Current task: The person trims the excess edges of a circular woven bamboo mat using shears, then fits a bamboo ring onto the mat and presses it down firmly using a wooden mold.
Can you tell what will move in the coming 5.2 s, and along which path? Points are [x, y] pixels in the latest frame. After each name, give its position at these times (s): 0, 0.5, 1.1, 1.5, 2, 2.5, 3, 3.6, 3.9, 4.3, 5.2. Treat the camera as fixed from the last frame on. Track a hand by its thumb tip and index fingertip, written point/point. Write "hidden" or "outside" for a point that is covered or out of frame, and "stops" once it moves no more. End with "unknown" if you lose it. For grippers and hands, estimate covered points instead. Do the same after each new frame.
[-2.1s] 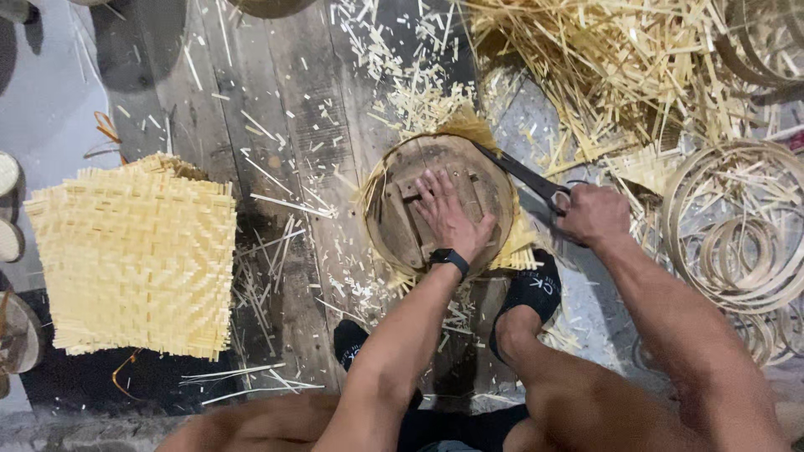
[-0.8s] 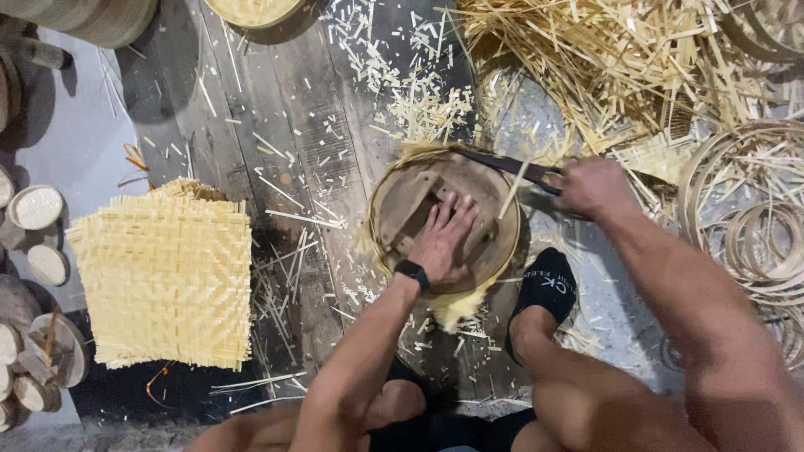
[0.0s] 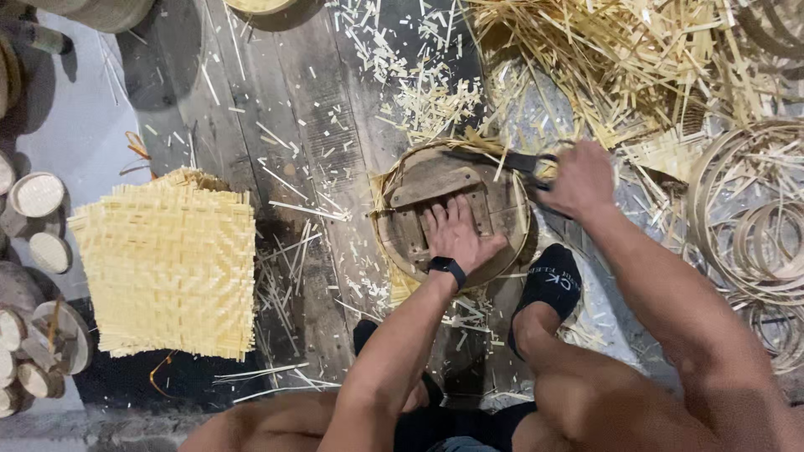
large black shears: [518, 163] [513, 161] [515, 166] [501, 168] [498, 162] [501, 166] [502, 167] [545, 187] [500, 158] [525, 171] [599, 140]
round wooden mold: [452, 215] [452, 217] [446, 224] [446, 220] [446, 221] [445, 225] [442, 220] [448, 218] [453, 217] [449, 219] [461, 229]
round woven bamboo tray: [451, 216] [451, 217] [445, 223] [445, 221] [446, 220] [445, 222] [445, 218] [451, 217] [455, 217] [451, 219] [460, 231]
left hand: [503, 236]/[455, 193] [487, 262]/[465, 204] [458, 276]/[466, 220] [496, 222]/[438, 178] [487, 252]/[467, 184] [471, 268]/[484, 207] [499, 231]/[451, 198] [497, 251]/[462, 206] [497, 258]/[469, 210] [474, 276]/[472, 222] [480, 143]/[461, 156]
right hand: [535, 189]/[572, 177] [538, 191]/[565, 160] [553, 188]/[569, 182] [525, 196]/[551, 168] [529, 195]/[560, 173] [531, 163]/[531, 168] [544, 196]/[562, 187] [565, 210]/[591, 200] [537, 190]/[564, 178] [562, 199]/[583, 182] [526, 212]/[531, 208]

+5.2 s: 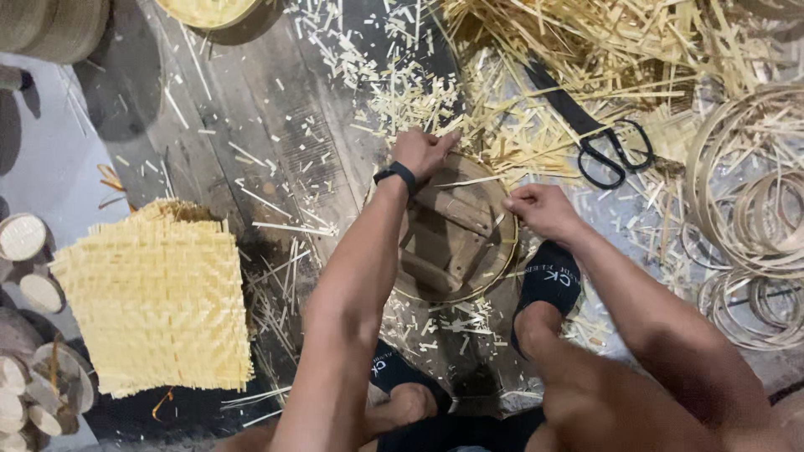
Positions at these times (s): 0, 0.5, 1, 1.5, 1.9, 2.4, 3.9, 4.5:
round wooden mold: [446, 227] [446, 231] [434, 225] [435, 218] [436, 190] [428, 193] [527, 218] [417, 166]
round woven bamboo tray: [446, 227] [446, 231] [434, 225] [434, 219] [435, 192] [428, 194] outside outside
woven bamboo mat: [156, 305] [156, 305] [156, 305] [156, 305] [156, 305] [156, 305] [156, 305] [126, 294]
left hand: [456, 138]/[439, 152] [455, 149]/[440, 156] [371, 192]/[361, 194] [369, 244]/[372, 247] [418, 266]/[414, 268] [405, 258]/[398, 256] [309, 108]/[300, 104] [226, 276]/[193, 267]
right hand: [511, 204]/[516, 199] [503, 203]/[515, 206] [501, 236]/[508, 235] [502, 233]/[508, 231] [507, 220]/[512, 219] [496, 207]/[513, 190] [588, 217]/[552, 192] [463, 227]/[464, 235]

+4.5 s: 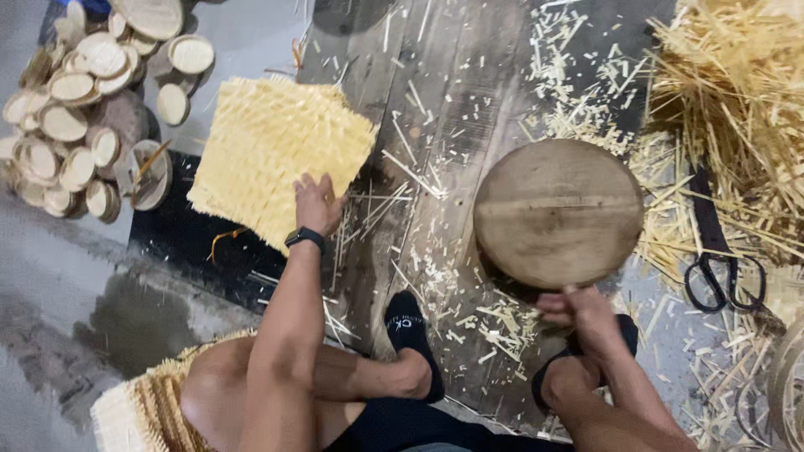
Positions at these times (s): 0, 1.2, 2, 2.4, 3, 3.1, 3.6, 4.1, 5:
round wooden mold: [558, 213] hidden hidden [527, 216] hidden hidden hidden hidden hidden
woven bamboo mat: [281, 161] [549, 226] [554, 222] [594, 234] [550, 221] [540, 222] [538, 228] [561, 240] [561, 240]
thin bamboo ring: hidden hidden hidden hidden hidden hidden outside [693, 262] [622, 278]
left hand: [341, 200]/[322, 175] [518, 326]/[532, 294] [474, 221]/[461, 218] [543, 288]/[545, 285] [473, 219]/[453, 222] [471, 219]/[453, 216] [472, 221]/[435, 188] [533, 169]/[553, 184] [473, 192]/[477, 217]
right hand: [570, 286]/[559, 293] [618, 276]/[615, 270] [536, 272]/[549, 235] [538, 278]/[549, 239] [559, 277]/[582, 238] [649, 276]/[683, 253] outside outside outside

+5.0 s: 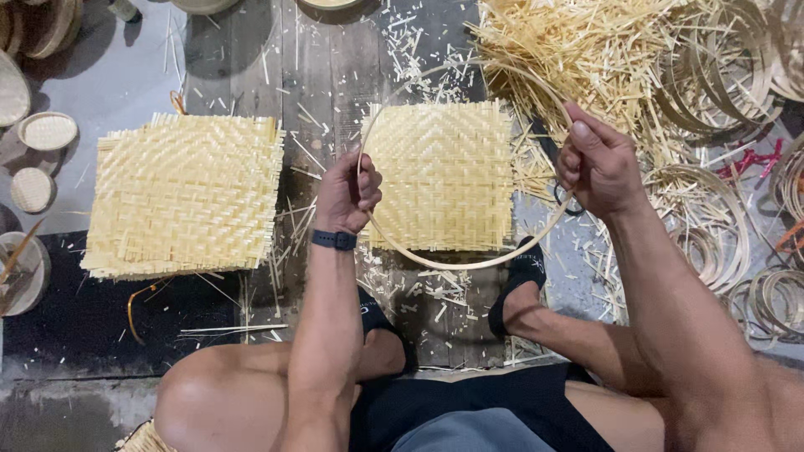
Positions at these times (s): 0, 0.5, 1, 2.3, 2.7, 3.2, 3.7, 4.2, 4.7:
thin bamboo ring: [467, 163] [467, 163] [452, 153] [429, 173] [419, 185] [420, 184] [425, 188] [433, 194] [445, 200]
left hand: [354, 146]/[363, 163] [346, 147]/[348, 173] [339, 161]/[348, 180] [336, 176]/[352, 183] [355, 209]/[348, 196] [357, 202]/[351, 199] [359, 206]/[356, 204] [369, 206]/[362, 204] [430, 146]/[429, 145]
right hand: [577, 128]/[565, 106] [579, 121]/[573, 153] [568, 135]/[549, 169] [504, 169]/[507, 168] [486, 187]/[490, 174] [487, 188]/[491, 184] [488, 190]/[489, 187] [492, 200]/[494, 189] [420, 278]/[414, 236]

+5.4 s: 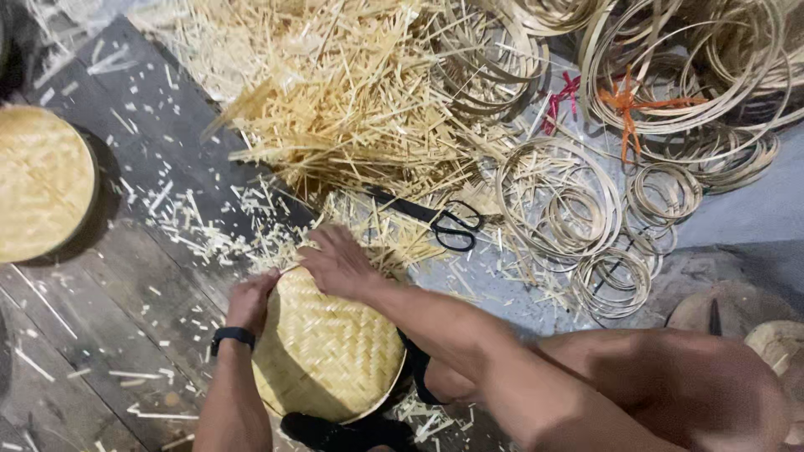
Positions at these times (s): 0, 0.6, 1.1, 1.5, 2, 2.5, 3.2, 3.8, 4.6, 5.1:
large black shears: [430, 217] [430, 217] [430, 217] [430, 217] [430, 217] [430, 217] [430, 217] [430, 217] [463, 302] [414, 314]
woven bamboo mat: [329, 339] [331, 337] [329, 345] [321, 374] [321, 374] [296, 346] [333, 389] [350, 383] [343, 386] [343, 387]
thin bamboo ring: [329, 342] [331, 340] [332, 348] [324, 378] [324, 378] [298, 347] [333, 390] [350, 386] [342, 387] [343, 388]
left hand: [271, 270]/[280, 267] [260, 265]/[271, 265] [247, 346]/[250, 341] [227, 355]/[231, 359] [220, 412]/[224, 415] [195, 421]/[222, 394] [366, 380]/[335, 386] [359, 401]/[355, 408] [388, 342]/[322, 341] [387, 342]/[322, 339]
right hand: [291, 256]/[291, 258] [297, 259]/[295, 231] [254, 301]/[272, 301] [359, 279]/[359, 261] [430, 311]/[426, 295] [397, 260]/[381, 272] [329, 362]/[300, 337] [362, 366]/[335, 346] [482, 331]/[489, 317] [440, 329]/[456, 313]

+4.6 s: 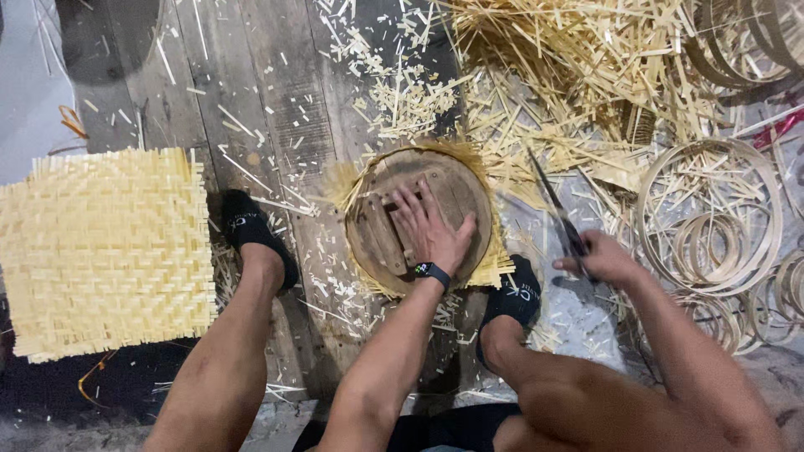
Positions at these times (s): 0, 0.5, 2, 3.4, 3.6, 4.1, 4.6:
large black shears: [563, 223] [511, 204] [498, 178] [485, 173] [471, 166] stops
left hand: [472, 215]/[416, 178] [470, 216]/[417, 177] [468, 207]/[409, 193] [446, 277]/[436, 219] [438, 278]/[434, 220] [458, 221]/[397, 180] [449, 248]/[419, 180]
right hand: [561, 262]/[574, 256] [524, 234]/[547, 230] [521, 207]/[545, 179] [513, 203]/[538, 180] [503, 198]/[520, 182] [510, 190]/[524, 193] [504, 188]/[529, 187]

